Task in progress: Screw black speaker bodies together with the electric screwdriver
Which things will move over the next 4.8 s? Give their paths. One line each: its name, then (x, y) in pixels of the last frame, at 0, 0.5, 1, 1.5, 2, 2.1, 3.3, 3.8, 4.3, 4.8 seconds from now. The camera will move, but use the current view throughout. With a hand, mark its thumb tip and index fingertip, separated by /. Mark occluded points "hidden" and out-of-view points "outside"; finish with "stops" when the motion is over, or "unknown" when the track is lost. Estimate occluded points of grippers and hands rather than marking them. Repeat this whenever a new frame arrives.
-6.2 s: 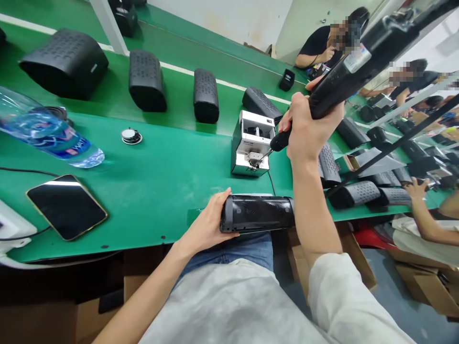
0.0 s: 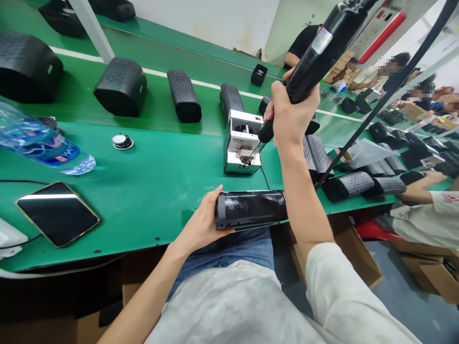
black electric screwdriver: (308, 72) (392, 121) (454, 257) (444, 267) (430, 138) (395, 106) (338, 86) (366, 141) (396, 200) (373, 199)
left hand: (230, 227)/(222, 185) (231, 226)/(221, 185) (232, 222)/(214, 180) (233, 221)/(213, 178) (231, 227)/(218, 186) (230, 227)/(219, 187) (230, 227)/(222, 186) (231, 228)/(219, 185) (232, 227)/(219, 185) (227, 228)/(219, 191)
right hand: (279, 62)/(286, 82) (355, 105)/(368, 106) outside/(442, 268) outside/(419, 274) (430, 109)/(405, 120) (417, 94)/(392, 103) (292, 84)/(302, 91) unknown

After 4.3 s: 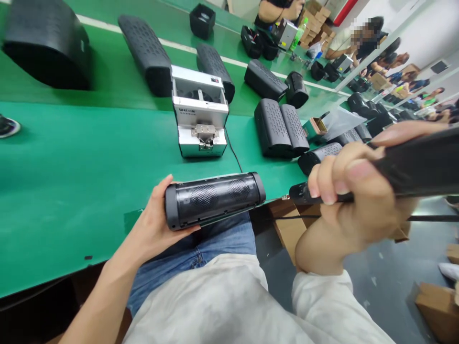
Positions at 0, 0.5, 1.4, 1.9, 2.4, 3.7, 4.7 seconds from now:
black electric screwdriver: (391, 172) (355, 173) hidden hidden (281, 178) (279, 184) (274, 186)
black speaker body: (215, 200) (217, 196) (207, 205) outside outside (67, 39) (67, 39)
black speaker body: (49, 46) (49, 46) (49, 46) (49, 46) (49, 46) (13, 153) (2, 157)
left hand: (197, 224)/(171, 176) (192, 225)/(174, 184) (173, 238)/(135, 191) outside (49, 70)/outside (62, 194)/outside unknown
right hand: (333, 159)/(376, 150) (313, 172)/(334, 166) unknown

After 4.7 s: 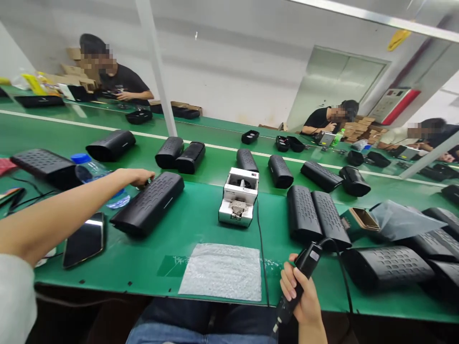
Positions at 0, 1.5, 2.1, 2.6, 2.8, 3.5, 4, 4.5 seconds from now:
black electric screwdriver: (298, 282) (310, 282) outside (294, 266) (284, 257) (275, 221) (263, 172) (257, 157)
black speaker body: (247, 160) (222, 168) (238, 239) (243, 246) (244, 246) (236, 260) (236, 270) (236, 272)
right hand: (294, 268)/(290, 263) (307, 277)/(298, 266) outside (272, 271)/(284, 255) (262, 265)/(277, 259) unknown

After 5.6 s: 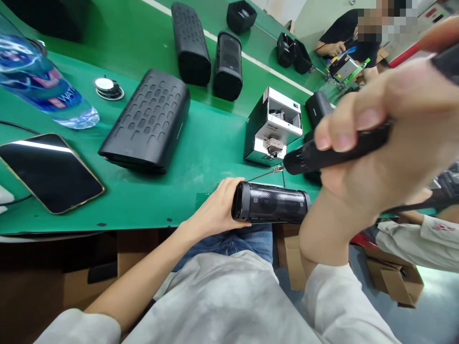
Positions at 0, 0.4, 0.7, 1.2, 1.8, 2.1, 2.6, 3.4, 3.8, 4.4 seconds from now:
black electric screwdriver: (380, 129) outside outside (447, 67) (414, 73) (410, 82) (401, 127) (349, 118) outside (431, 61)
right hand: (401, 74)/(412, 92) outside outside (393, 52)/(398, 71) (392, 43)/(392, 59) (377, 68)/(399, 59) (410, 46)/(419, 64) (286, 126)/(297, 124) (385, 107)/(425, 73) (415, 29)/(384, 64)

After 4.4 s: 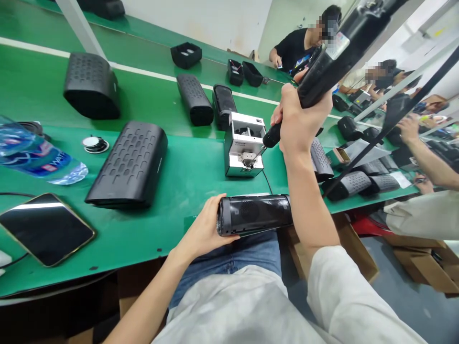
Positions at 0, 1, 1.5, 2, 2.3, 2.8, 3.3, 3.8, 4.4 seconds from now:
black electric screwdriver: (319, 78) (339, 131) (306, 144) (314, 145) (356, 113) (323, 81) (360, 101) (358, 125) (333, 144)
right hand: (291, 65)/(297, 83) (318, 109)/(340, 100) (268, 150)/(283, 141) (268, 158)/(283, 151) (302, 114)/(327, 106) (290, 77)/(296, 89) (319, 94)/(332, 98) (313, 131)/(331, 126) (297, 149)/(310, 149)

